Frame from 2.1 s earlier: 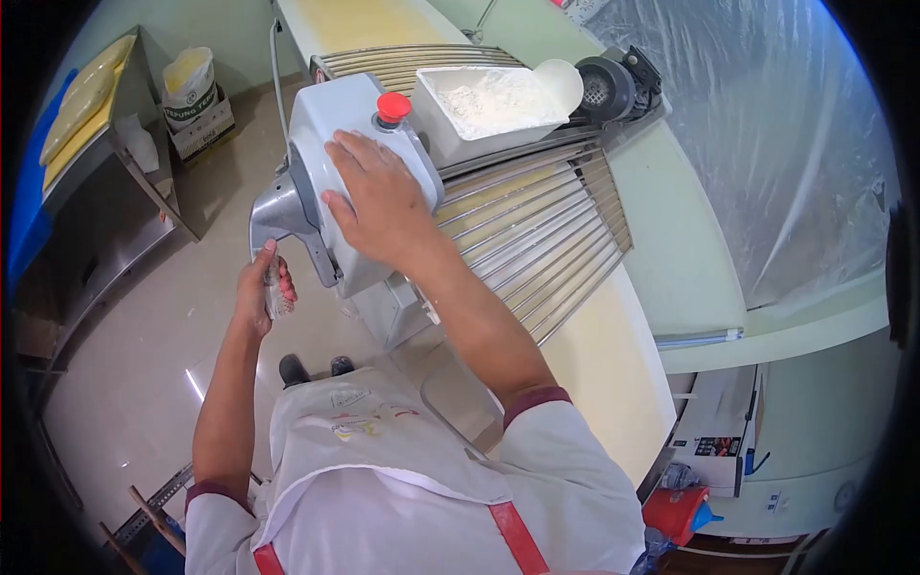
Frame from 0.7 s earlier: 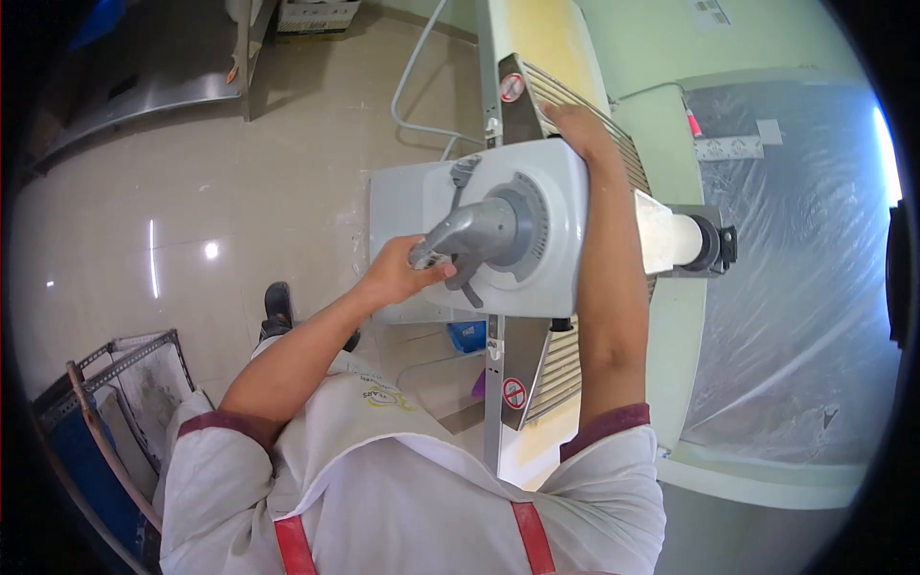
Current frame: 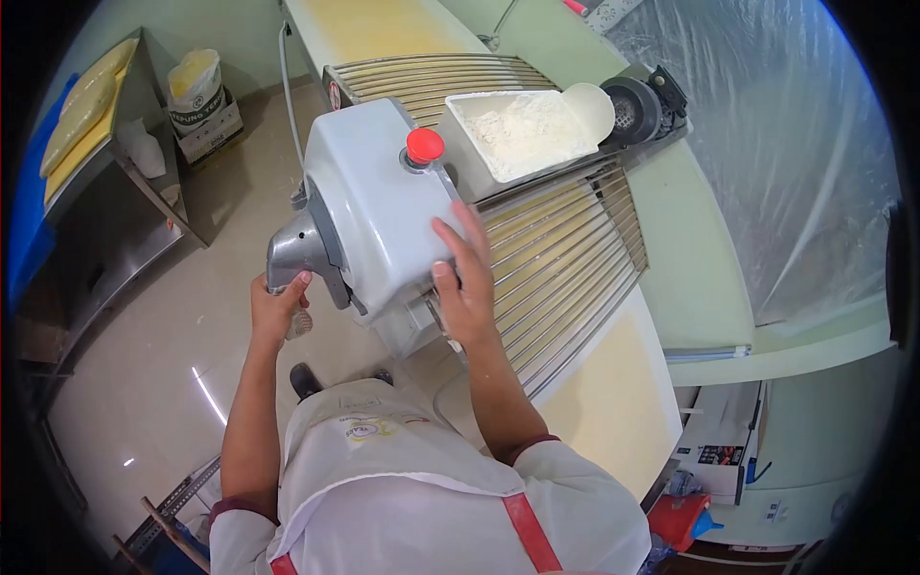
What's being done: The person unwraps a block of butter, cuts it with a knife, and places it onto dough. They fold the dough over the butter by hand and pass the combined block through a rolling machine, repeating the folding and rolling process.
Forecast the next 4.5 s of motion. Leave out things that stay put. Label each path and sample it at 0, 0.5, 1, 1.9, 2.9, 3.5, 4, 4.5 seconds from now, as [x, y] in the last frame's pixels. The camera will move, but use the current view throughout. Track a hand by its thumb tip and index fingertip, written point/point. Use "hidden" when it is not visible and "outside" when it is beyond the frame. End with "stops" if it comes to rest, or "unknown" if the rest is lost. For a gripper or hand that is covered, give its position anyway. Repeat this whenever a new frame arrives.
yellow dough sheet: [424, 89] [424, 89] [424, 89] [424, 89] [424, 89] [424, 89] [424, 89] [531, 279]
grey dough sheeter lever handle: [290, 254] [294, 255] [303, 252] [291, 249] [301, 254] [306, 250] [286, 247] [271, 253]
left hand: [309, 274]/[301, 283] [305, 289]/[305, 293] [301, 285]/[299, 275] [305, 268]/[296, 266] [304, 284]/[300, 280] [298, 275]/[291, 268] [299, 262]/[294, 257] [291, 257]/[279, 258]
right hand: [434, 264]/[443, 220] [481, 245]/[470, 234] [484, 239]/[468, 222] [375, 226]/[384, 180] [309, 117]/[342, 120] [309, 109]/[340, 106] [616, 366]/[635, 363] [554, 368]/[571, 360]

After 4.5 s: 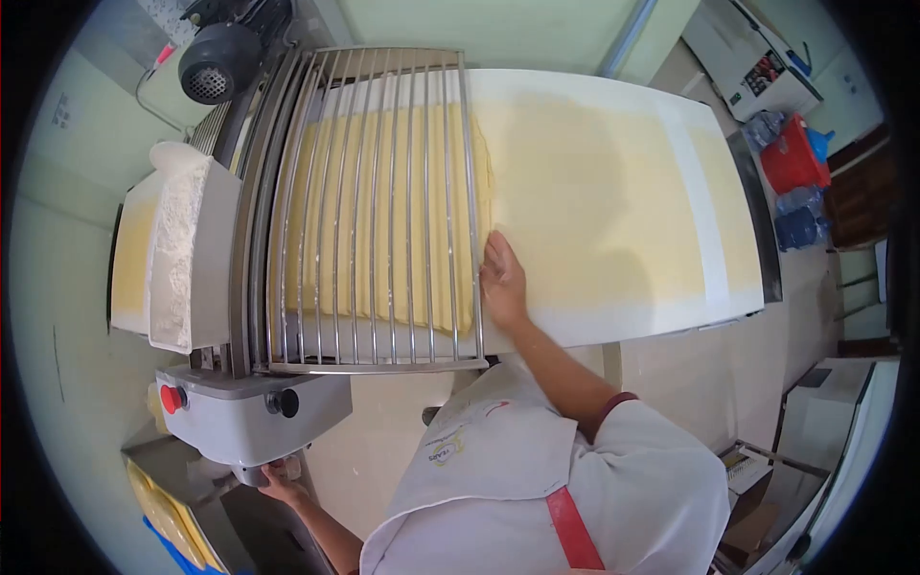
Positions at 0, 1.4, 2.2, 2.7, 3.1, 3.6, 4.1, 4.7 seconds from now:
yellow dough sheet: [391, 216] [544, 210] stops
grey dough sheeter lever handle: [256, 473] [256, 455] [255, 456] [254, 455] [259, 472] stops
left hand: [261, 463]/[266, 462] [275, 464]/[274, 459] [271, 465]/[268, 464] [274, 465]/[266, 461] [155, 406]/[143, 397] [155, 371]/[154, 362] stops
right hand: [481, 269]/[491, 235] [249, 376]/[242, 370] [157, 370]/[147, 350] [162, 288]/[164, 277] [409, 166]/[417, 191] [716, 220]/[718, 212] [695, 230]/[694, 223] [696, 233]/[680, 228]

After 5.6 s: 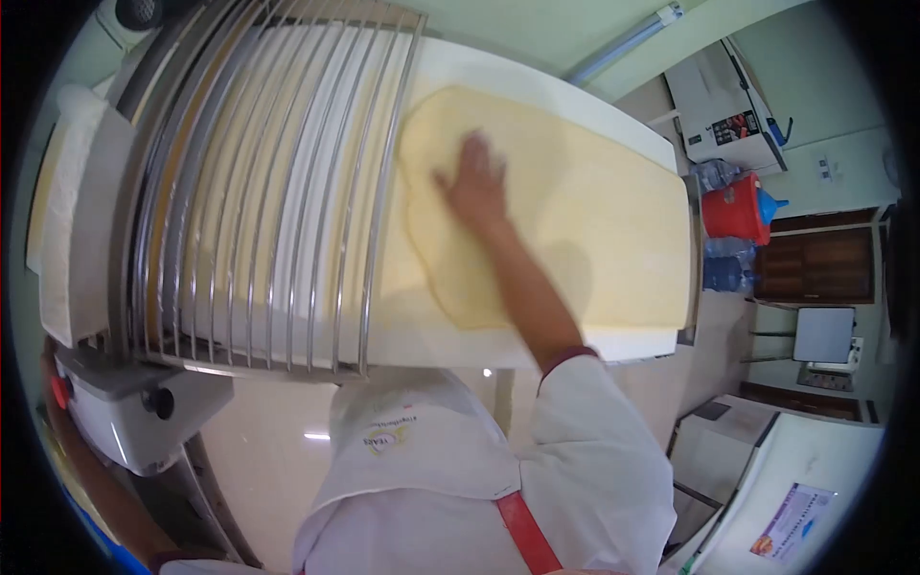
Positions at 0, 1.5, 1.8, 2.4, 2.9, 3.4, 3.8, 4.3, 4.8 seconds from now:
yellow dough sheet: [553, 216] [543, 183] [543, 183] [543, 183] [543, 183] [57, 197] [72, 192] hidden [60, 201]
left hand: [56, 346]/[53, 333] [161, 450]/[154, 444] [161, 450]/[155, 444] [134, 453]/[127, 425] [71, 251]/[62, 229] [57, 207]/[61, 201] [48, 181]/[55, 179] unknown
right hand: [440, 177]/[476, 140] [410, 323]/[435, 296] [378, 304]/[404, 280] [101, 459]/[101, 410] [122, 477]/[144, 482] [37, 263]/[38, 247] [42, 242]/[45, 230] unknown

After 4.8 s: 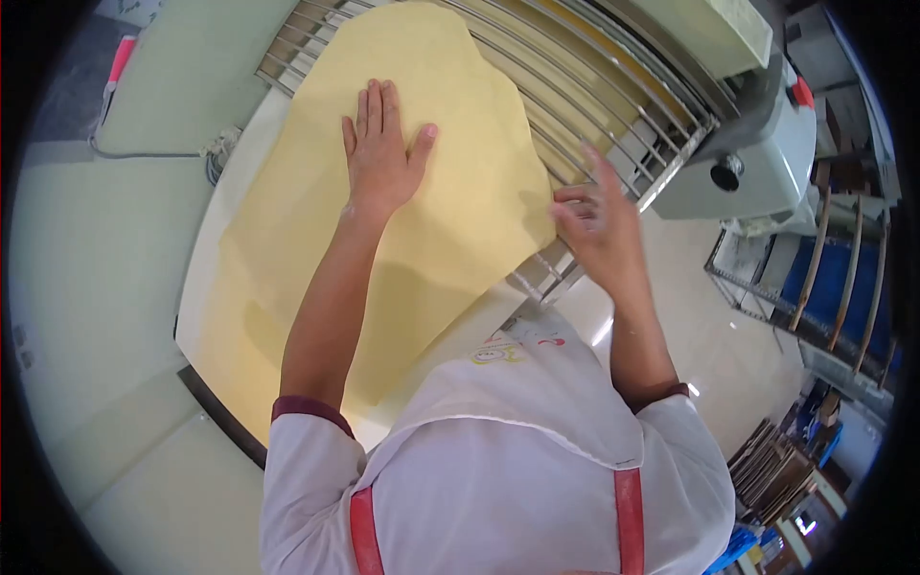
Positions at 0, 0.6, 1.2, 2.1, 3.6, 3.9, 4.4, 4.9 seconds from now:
yellow dough sheet: [395, 216] [351, 262] [309, 323] [279, 357] [278, 372] [271, 381] [268, 405] [271, 394]
left hand: [431, 127]/[385, 83] [298, 284]/[262, 263] [234, 341]/[211, 327] [193, 273]/[195, 286] [212, 279]/[212, 280] [202, 296]/[203, 299] [198, 334]/[199, 332] [190, 352]/[191, 356]
right hand: [556, 206]/[586, 147] [789, 110]/[814, 92] [605, 246]/[639, 207] [318, 430]/[319, 419] [326, 432]/[331, 421] [320, 438]/[326, 428] [301, 456]/[304, 445] [301, 474]/[300, 463]

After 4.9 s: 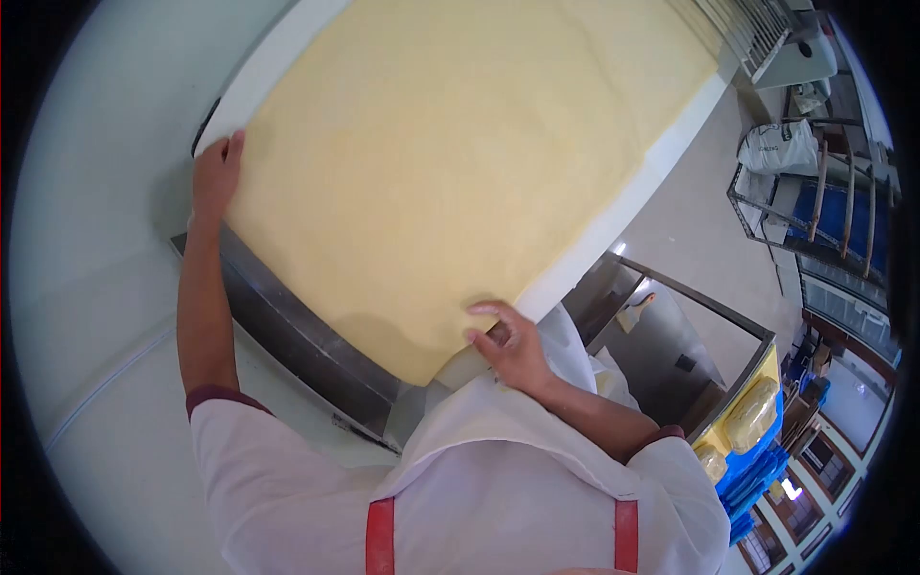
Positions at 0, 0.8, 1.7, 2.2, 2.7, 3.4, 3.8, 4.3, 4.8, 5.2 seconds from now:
yellow dough sheet: [438, 165] [505, 94] outside outside outside outside [579, 1] [543, 40] [537, 49] [541, 41]
left hand: [241, 131]/[229, 156] [287, 66]/[271, 91] outside outside outside outside outside outside outside outside
right hand: [471, 337]/[471, 313] [563, 236]/[563, 214] [714, 68]/[726, 49] [715, 49]/[709, 44] [725, 42]/[702, 35] [671, 25]/[650, 13] [706, 6]/outside [670, 66]/[654, 49] [654, 72]/[639, 53] [658, 73]/[643, 54]

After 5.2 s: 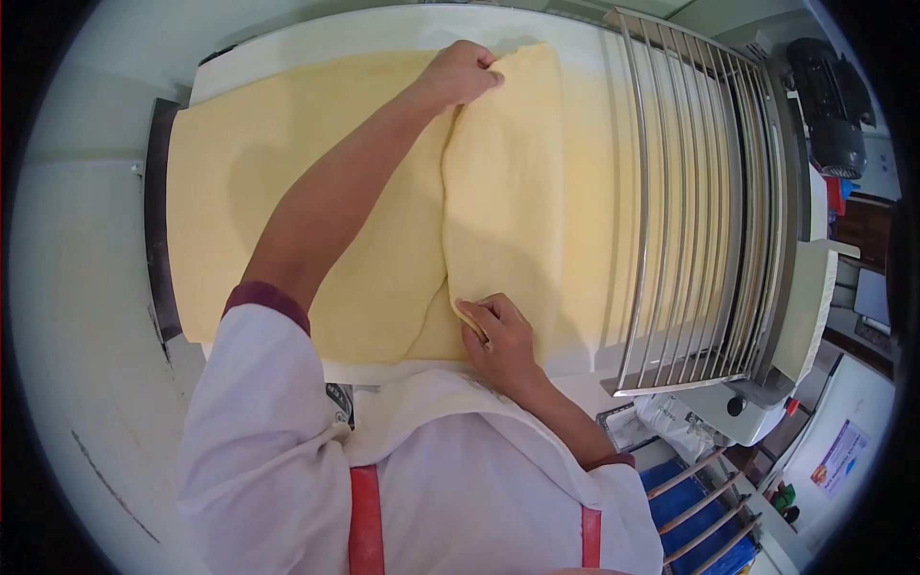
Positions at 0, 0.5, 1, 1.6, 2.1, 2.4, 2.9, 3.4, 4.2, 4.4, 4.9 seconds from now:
yellow dough sheet: [385, 223] [399, 217] [414, 218] [342, 221] [304, 228] [290, 226] [347, 214] [375, 235] [351, 239] [353, 232] [373, 240]
left hand: [501, 82]/[491, 81] [525, 76]/[511, 45] [508, 90]/[506, 53] [322, 67]/[308, 67] [231, 96]/[213, 101] [209, 104]/[192, 110] [195, 97]/[190, 101] [469, 151]/[467, 97] [463, 104]/[444, 94] [463, 112]/[438, 97] [467, 114]/[440, 105]
right hand: [467, 326]/[461, 303] [538, 251]/[570, 203] [552, 279]/[581, 237] [389, 375]/[400, 339] [281, 351]/[294, 334] [266, 347]/[278, 335] [327, 375]/[331, 355] [469, 335]/[490, 311] [445, 343]/[441, 324] [480, 343]/[490, 311] [536, 360]/[521, 339]

